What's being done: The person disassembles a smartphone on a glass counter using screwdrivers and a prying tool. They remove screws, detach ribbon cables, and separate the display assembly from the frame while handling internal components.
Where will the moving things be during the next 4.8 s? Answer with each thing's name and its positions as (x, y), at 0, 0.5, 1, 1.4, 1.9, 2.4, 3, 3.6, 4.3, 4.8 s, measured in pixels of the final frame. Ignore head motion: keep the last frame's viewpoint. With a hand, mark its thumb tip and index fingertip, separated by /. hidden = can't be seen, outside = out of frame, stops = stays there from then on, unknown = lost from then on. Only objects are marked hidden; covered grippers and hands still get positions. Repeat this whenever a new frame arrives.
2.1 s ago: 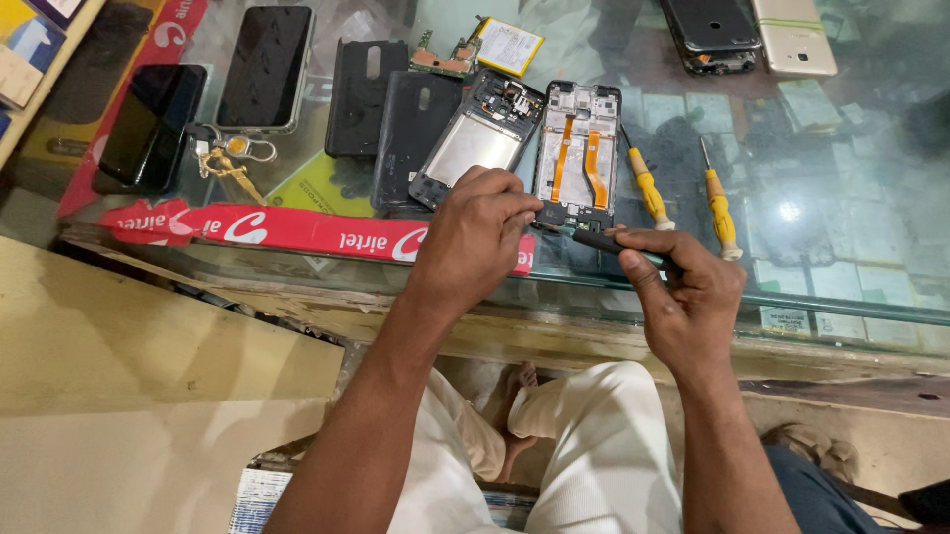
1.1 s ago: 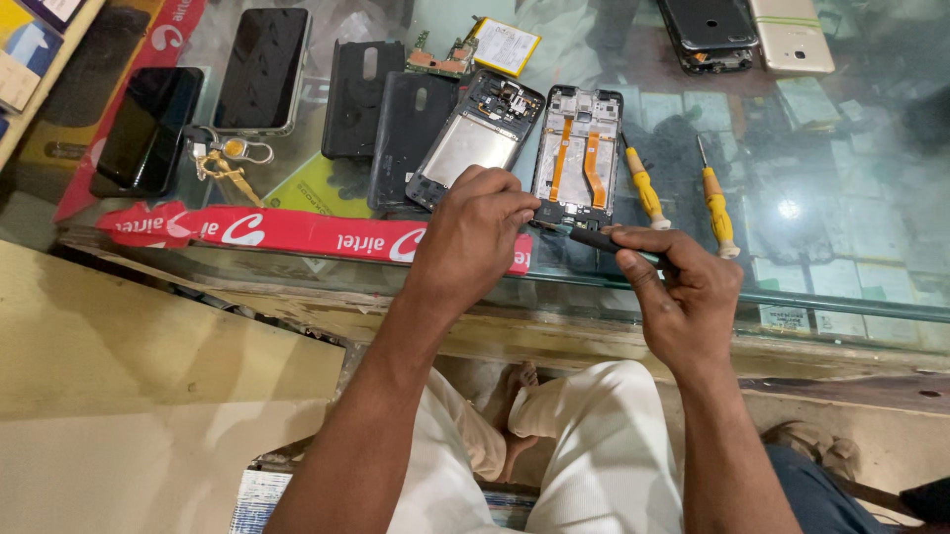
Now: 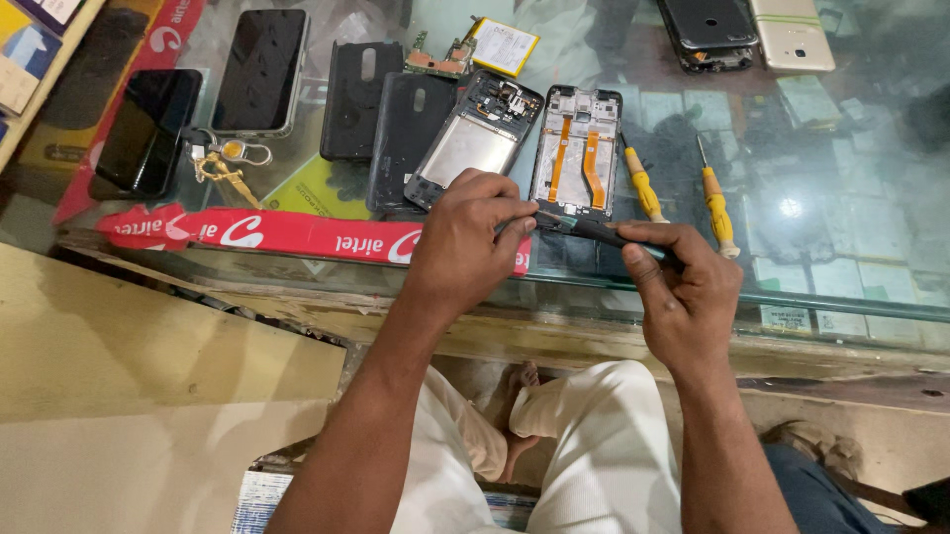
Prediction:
black and teal precision screwdriver: (610, 236) (605, 224) (606, 225) (607, 224) (608, 227) (603, 229) (602, 228) (620, 220) (716, 237) (702, 235)
left hand: (529, 224)/(534, 208) (531, 224)/(528, 222) (526, 216)/(526, 207) (502, 219)/(521, 202) (508, 224)/(510, 214) (521, 208)/(512, 201) (386, 151)/(378, 149) (490, 222)/(498, 198) (562, 246)/(557, 213) (571, 251)/(584, 215)
right hand: (629, 245)/(629, 229) (622, 234)/(626, 217) (620, 235)/(626, 218) (622, 233)/(626, 216) (623, 233)/(628, 216) (622, 235)/(627, 218) (625, 237)/(625, 220) (642, 226)/(647, 212) (721, 246)/(732, 228) (682, 231)/(698, 219)

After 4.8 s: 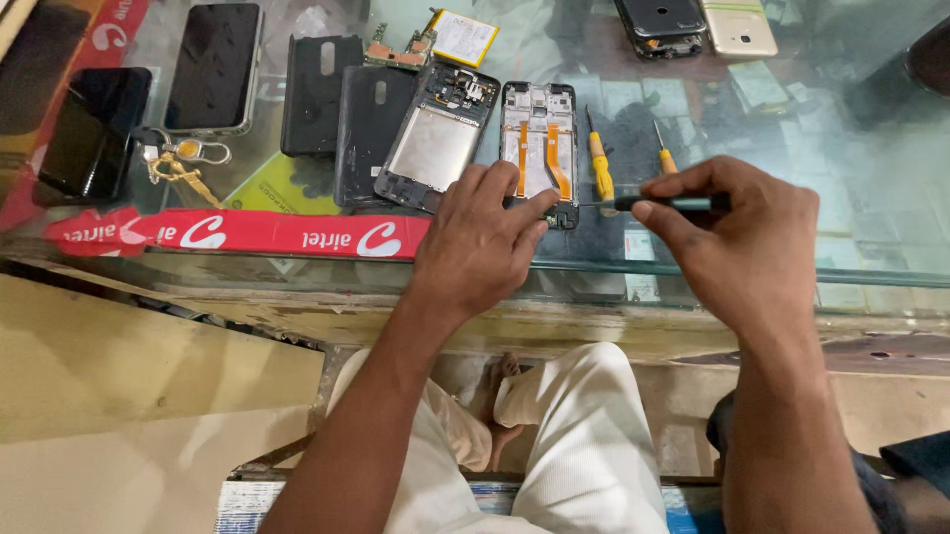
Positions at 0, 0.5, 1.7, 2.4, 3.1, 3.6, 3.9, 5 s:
black and teal precision screwdriver: (661, 203) (650, 147) (621, 145) stops
yellow-handled screwdriver: (600, 163) (600, 163) (658, 157) (639, 155) (638, 155) (637, 153) (636, 153) (637, 142)
right hand: (645, 207)/(659, 194) (663, 157)/(659, 138) (666, 163)/(663, 139) (637, 158)/(640, 135) (638, 159)/(641, 140) (636, 153)/(642, 130) (631, 157)/(636, 136) (639, 133)/(642, 117)

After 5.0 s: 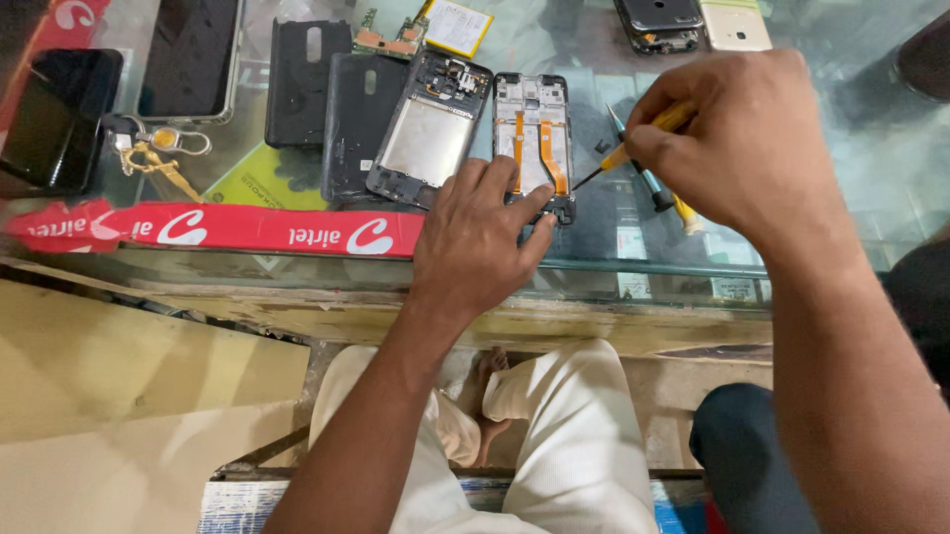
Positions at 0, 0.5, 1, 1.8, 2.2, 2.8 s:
yellow-handled screwdriver: (637, 141) (631, 150) (631, 149) (629, 149) (609, 166) (603, 159)
right hand: (639, 132)/(642, 116) (624, 144)/(630, 125) (631, 143)/(633, 129) (619, 142)/(628, 122) (605, 166)/(636, 167) (607, 183)/(580, 173)

